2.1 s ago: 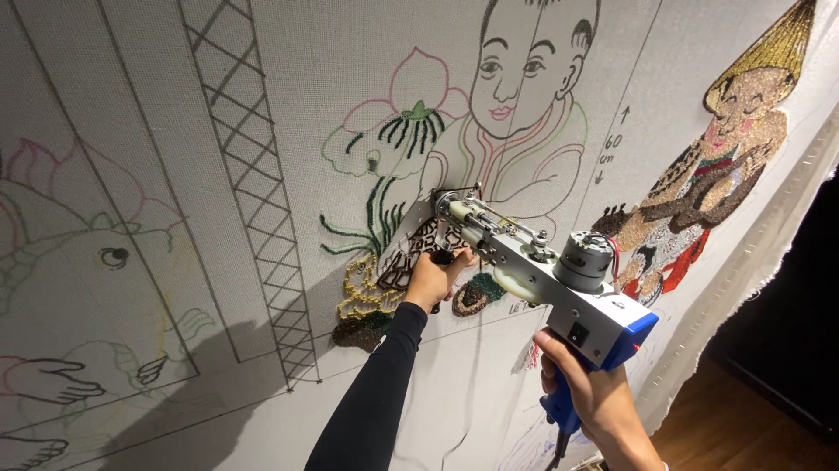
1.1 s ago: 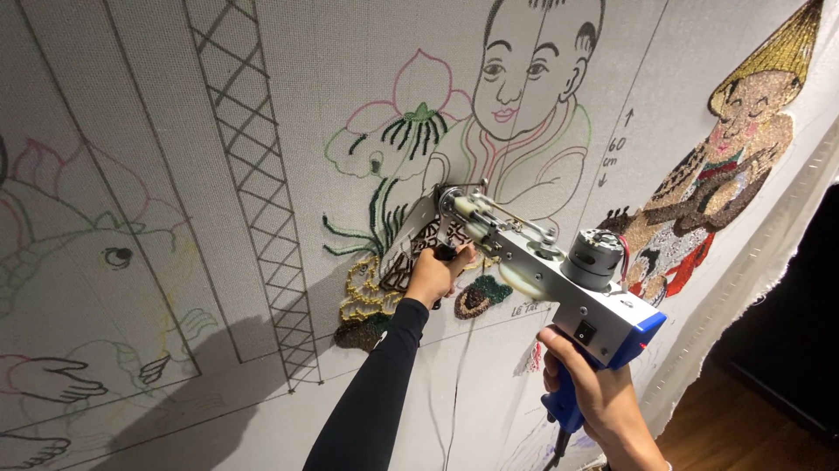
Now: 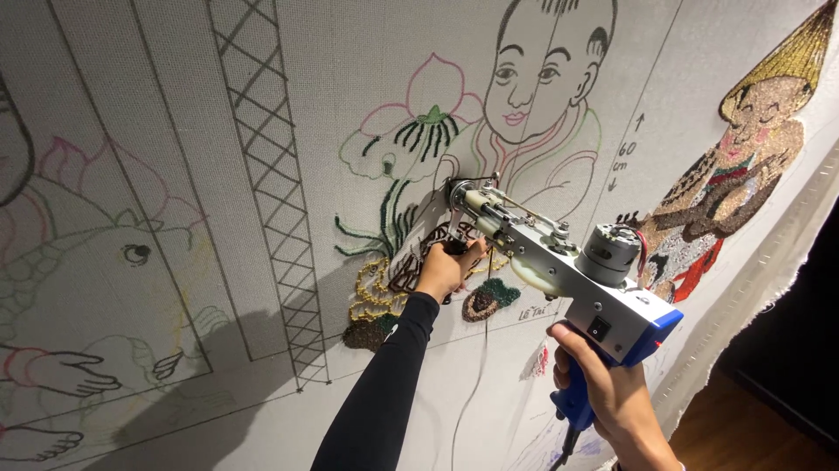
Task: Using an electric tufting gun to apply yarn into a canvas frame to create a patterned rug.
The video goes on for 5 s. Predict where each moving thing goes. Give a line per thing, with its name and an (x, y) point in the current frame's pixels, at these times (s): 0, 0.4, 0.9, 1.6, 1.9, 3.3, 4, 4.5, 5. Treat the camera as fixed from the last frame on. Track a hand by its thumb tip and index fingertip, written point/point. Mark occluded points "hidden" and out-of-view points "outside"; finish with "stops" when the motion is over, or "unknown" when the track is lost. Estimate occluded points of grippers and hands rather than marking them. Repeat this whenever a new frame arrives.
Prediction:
electric tufting gun: (578, 281) (580, 277) (580, 272) (582, 271) (577, 267) (562, 259) (556, 256) (552, 250) (548, 249)
left hand: (486, 242)/(475, 261) (486, 240)/(479, 259) (488, 235)/(484, 249) (489, 234)/(478, 255) (482, 234)/(467, 246) (474, 227)/(465, 236) (480, 216)/(476, 227) (480, 212)/(472, 209) (483, 214)/(483, 216)
right hand: (559, 332)/(562, 335) (560, 328)/(564, 332) (563, 328)/(565, 330) (570, 326)/(571, 330) (565, 320)/(573, 335) (559, 319)/(569, 320) (569, 317)/(578, 294) (569, 314)/(573, 279) (581, 310)/(597, 293)

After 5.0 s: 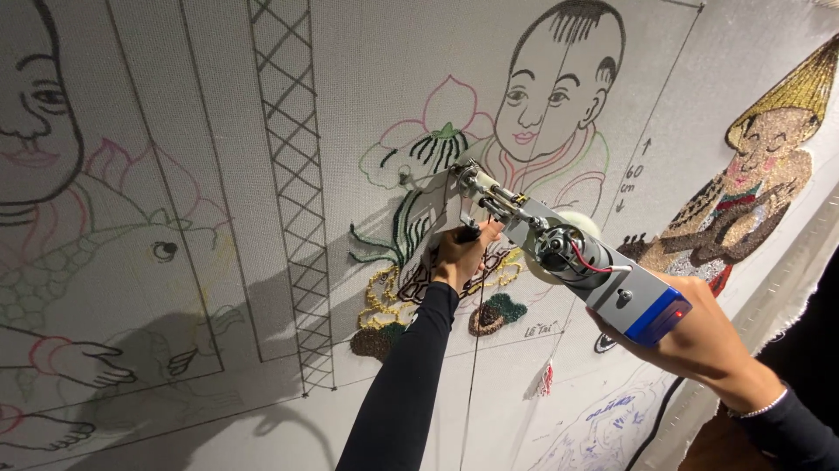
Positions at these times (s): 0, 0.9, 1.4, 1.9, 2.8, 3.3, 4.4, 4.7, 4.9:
electric tufting gun: (561, 259) (562, 252) (564, 253) (561, 255) (692, 304) (665, 316) (625, 304) stops
left hand: (497, 224)/(497, 226) (494, 218)/(495, 228) (492, 219)/(492, 215) (488, 220)/(493, 221) (569, 279)/(560, 278) (545, 308)/(533, 311) (518, 296)/(507, 303) stops
right hand: (592, 317)/(607, 302) (625, 325)/(624, 279) (625, 322)/(630, 277) (618, 336)/(612, 262) (699, 366)/(682, 341) (682, 375)/(660, 364) (636, 358)/(617, 353) stops

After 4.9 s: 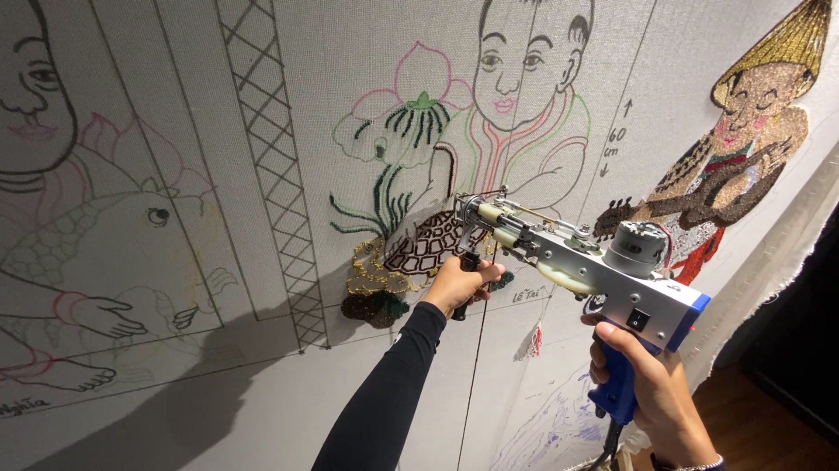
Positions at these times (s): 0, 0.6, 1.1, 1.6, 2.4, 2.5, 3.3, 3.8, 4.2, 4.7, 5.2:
electric tufting gun: (602, 273) (603, 275) (600, 272) (592, 273) (562, 278) (560, 280) (551, 280) stops
left hand: (502, 268)/(488, 275) (503, 268)/(490, 274) (501, 266)/(490, 274) (497, 262)/(490, 267) (485, 253)/(484, 261) (485, 254)/(480, 264) (478, 245)/(475, 261) (478, 243)/(474, 257) stops
right hand: (603, 324)/(587, 322) (601, 323)/(588, 320) (599, 323)/(586, 320) (588, 322)/(575, 321) (546, 327)/(546, 324) (542, 327)/(541, 324) (530, 328)/(530, 329) (527, 330)/(529, 337) (526, 327)/(529, 336) stops

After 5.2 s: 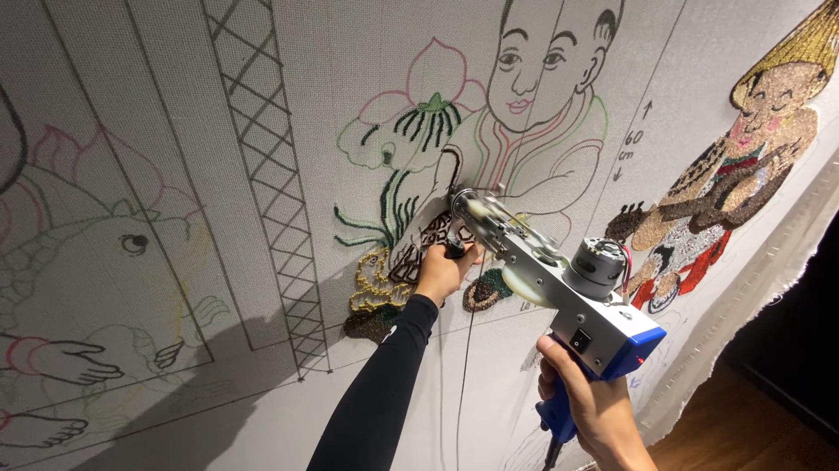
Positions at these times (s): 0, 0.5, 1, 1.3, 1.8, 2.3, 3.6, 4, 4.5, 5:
electric tufting gun: (564, 292) (565, 290) (567, 289) (568, 289) (567, 285) (568, 283) (571, 272) (575, 271) (582, 269) (585, 264)
left hand: (482, 247)/(478, 259) (482, 244)/(476, 250) (483, 239)/(478, 245) (483, 238)/(479, 243) (481, 237)/(479, 242) (483, 234)/(482, 243) (482, 227)/(479, 230) (482, 227)/(478, 229) (486, 224)/(482, 225) (487, 221)/(472, 229)
right hand: (543, 343)/(548, 350) (546, 343)/(551, 354) (548, 340)/(550, 347) (548, 338)/(550, 345) (546, 336)/(550, 349) (551, 334)/(553, 342) (555, 328)/(558, 337) (557, 328)/(560, 335) (561, 327)/(563, 331) (571, 328)/(566, 334)

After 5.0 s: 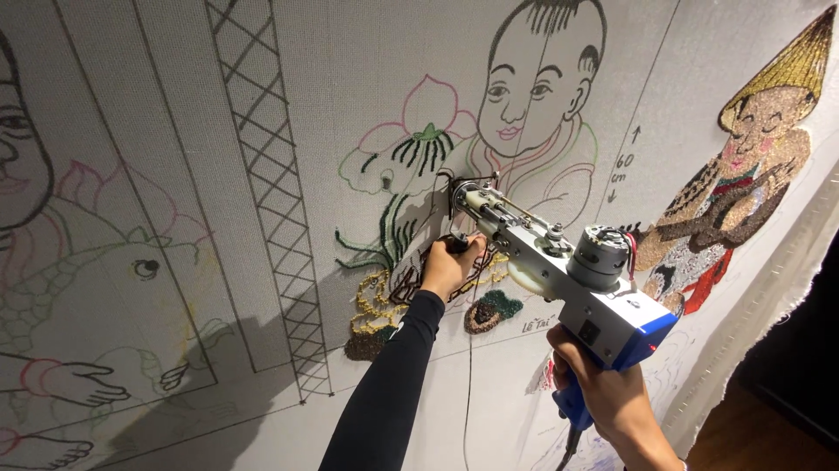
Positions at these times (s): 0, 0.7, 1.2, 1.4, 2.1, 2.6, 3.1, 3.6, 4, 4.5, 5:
electric tufting gun: (574, 281) (574, 281) (568, 278) (562, 279) (557, 279) (555, 279) (556, 277) (555, 274) stops
left hand: (482, 243)/(468, 251) (483, 244)/(474, 251) (483, 240)/(483, 240) (476, 243)/(471, 249) (479, 239)/(479, 249) (476, 236)/(476, 252) (477, 234)/(466, 241) (481, 234)/(471, 246) (473, 238)/(437, 239) (481, 223)/(475, 239) (480, 230)/(467, 234)
right hand: (562, 342)/(558, 348) (559, 335)/(565, 349) (559, 334)/(565, 347) (553, 332)/(564, 341) (555, 337)/(568, 325) (558, 340)/(568, 320) (567, 341)/(574, 309) (570, 342)/(575, 310) (576, 342)/(586, 324) (583, 342)/(585, 307) (615, 350)/(603, 300)

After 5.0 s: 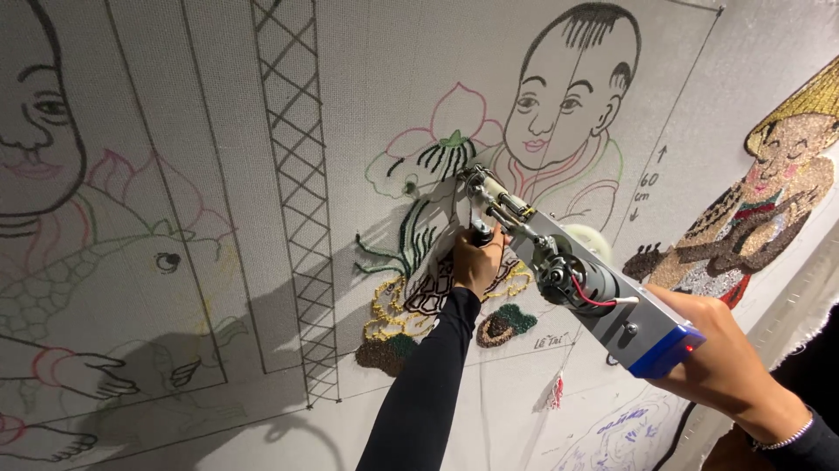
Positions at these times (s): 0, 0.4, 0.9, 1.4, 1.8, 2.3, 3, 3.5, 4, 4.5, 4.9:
electric tufting gun: (574, 272) (577, 269) (581, 268) (614, 282) (683, 300) (699, 333) (697, 364) (692, 356) (672, 359) (699, 361) (702, 368)
left hand: (499, 231)/(485, 234) (494, 240)/(493, 223) (485, 226)/(503, 228) (509, 234)/(515, 245) (550, 256)/(558, 269) (578, 289)/(573, 304) (590, 328)/(581, 333) (577, 293)/(551, 289) (464, 176)/(446, 184) (500, 198)/(478, 203) (597, 339)/(573, 308)
right hand: (638, 357)/(627, 306) (645, 354)/(635, 296) (642, 345)/(637, 291) (663, 358)/(654, 298) (679, 370)/(696, 357) (708, 400)/(684, 371) (699, 425)/(668, 405) (701, 423)/(667, 399) (677, 427)/(647, 406) (704, 432)/(669, 410) (698, 435)/(660, 412)

